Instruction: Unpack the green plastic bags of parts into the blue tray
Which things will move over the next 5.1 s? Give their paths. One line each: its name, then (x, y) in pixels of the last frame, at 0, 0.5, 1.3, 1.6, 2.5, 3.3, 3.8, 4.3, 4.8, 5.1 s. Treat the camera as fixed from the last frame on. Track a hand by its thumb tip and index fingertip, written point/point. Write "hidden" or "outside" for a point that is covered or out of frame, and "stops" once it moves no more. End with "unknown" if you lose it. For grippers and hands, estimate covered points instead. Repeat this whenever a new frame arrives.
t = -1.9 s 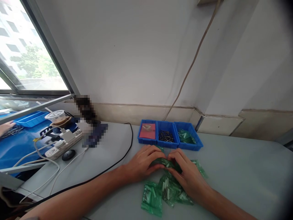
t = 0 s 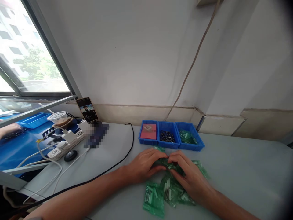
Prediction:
left hand: (166, 170)/(167, 160) (163, 164)/(164, 159) (163, 164)/(165, 157) (163, 164)/(164, 159) (163, 164)/(163, 163) (163, 164)/(164, 160) (163, 164)/(163, 160) (164, 166)/(164, 160) (165, 168)/(164, 162) (163, 163)/(163, 162)
right hand: (173, 167)/(168, 165) (170, 165)/(166, 157) (172, 164)/(167, 160) (170, 167)/(166, 158) (171, 164)/(170, 165) (172, 163)/(168, 162) (171, 164)/(168, 164) (170, 165)/(167, 165) (172, 163)/(168, 164) (170, 165)/(167, 163)

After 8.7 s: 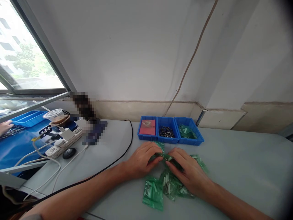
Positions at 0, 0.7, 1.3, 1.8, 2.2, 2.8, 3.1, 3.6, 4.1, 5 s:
left hand: (161, 159)/(162, 156) (160, 156)/(160, 156) (162, 159)/(156, 158) (164, 163)/(159, 159) (161, 157)/(162, 155) (159, 157)/(166, 151) (160, 157)/(165, 150) (160, 157)/(165, 150) (164, 163)/(165, 154) (160, 154)/(154, 157)
right hand: (169, 161)/(168, 162) (173, 157)/(170, 156) (173, 156)/(171, 158) (173, 157)/(169, 156) (173, 156)/(171, 154) (175, 156)/(170, 156) (175, 156)/(169, 156) (172, 158)/(167, 156) (175, 156)/(172, 158) (173, 157)/(168, 157)

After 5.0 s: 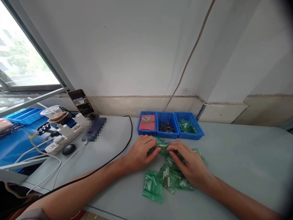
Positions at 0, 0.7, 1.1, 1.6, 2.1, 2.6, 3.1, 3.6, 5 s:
green plastic bag of metal parts: (163, 149) (164, 150) (164, 151) (165, 152) (168, 155) (167, 153) (166, 151) stops
left hand: (160, 149)/(154, 152) (160, 151)/(156, 153) (160, 151)/(155, 154) (160, 152)/(158, 154) (165, 163)/(162, 153) (163, 156)/(162, 152) stops
right hand: (173, 152)/(168, 152) (172, 153)/(168, 153) (172, 153)/(169, 155) (175, 153)/(173, 157) (174, 151)/(174, 154) (173, 153)/(172, 157) (171, 154)/(168, 154) stops

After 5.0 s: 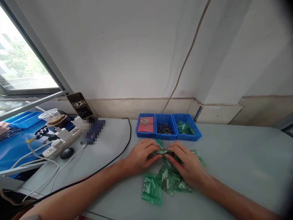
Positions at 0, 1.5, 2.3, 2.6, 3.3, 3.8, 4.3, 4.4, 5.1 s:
right hand: (169, 154)/(166, 155) (169, 154)/(170, 160) (168, 157)/(168, 163) (168, 158)/(168, 164) (169, 157)/(167, 161) (169, 158)/(169, 165) (167, 159)/(167, 165) (167, 159)/(166, 165) (169, 157)/(168, 162)

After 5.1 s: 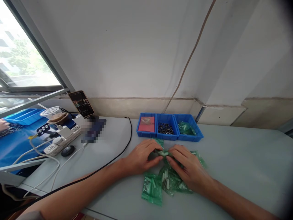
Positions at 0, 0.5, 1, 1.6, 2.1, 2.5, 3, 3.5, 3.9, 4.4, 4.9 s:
left hand: (162, 158)/(162, 152) (162, 158)/(162, 155) (163, 159)/(163, 155) (163, 159)/(163, 155) (163, 160)/(162, 156) (163, 160)/(162, 156) (164, 161)/(162, 156) (164, 162)/(163, 157) stops
right hand: (169, 157)/(169, 162) (169, 156)/(168, 158) (169, 158)/(171, 164) (170, 156)/(167, 155) (171, 156)/(169, 159) (171, 156)/(168, 156) (171, 156)/(168, 157) stops

